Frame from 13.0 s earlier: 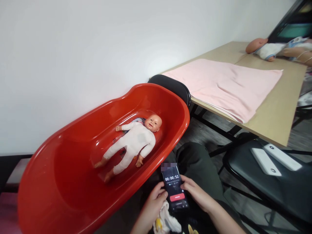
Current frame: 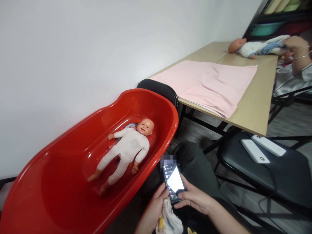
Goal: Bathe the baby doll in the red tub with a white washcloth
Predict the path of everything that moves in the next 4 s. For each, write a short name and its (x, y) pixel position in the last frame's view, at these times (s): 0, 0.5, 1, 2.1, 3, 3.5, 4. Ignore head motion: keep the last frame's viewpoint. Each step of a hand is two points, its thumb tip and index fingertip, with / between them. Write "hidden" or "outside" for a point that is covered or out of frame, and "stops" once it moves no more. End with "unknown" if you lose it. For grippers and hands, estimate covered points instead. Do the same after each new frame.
left hand: (170, 189)/(170, 181) (170, 188)/(166, 179) (173, 186)/(173, 181) (173, 191)/(172, 181) (177, 192)/(173, 181) (172, 195)/(169, 181) (171, 191)/(171, 182)

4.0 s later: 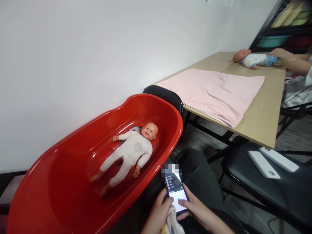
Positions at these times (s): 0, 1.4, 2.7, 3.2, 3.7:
left hand: (173, 199)/(173, 189) (175, 200)/(174, 189) (178, 207)/(174, 188) (174, 203)/(174, 189) (174, 205)/(174, 189)

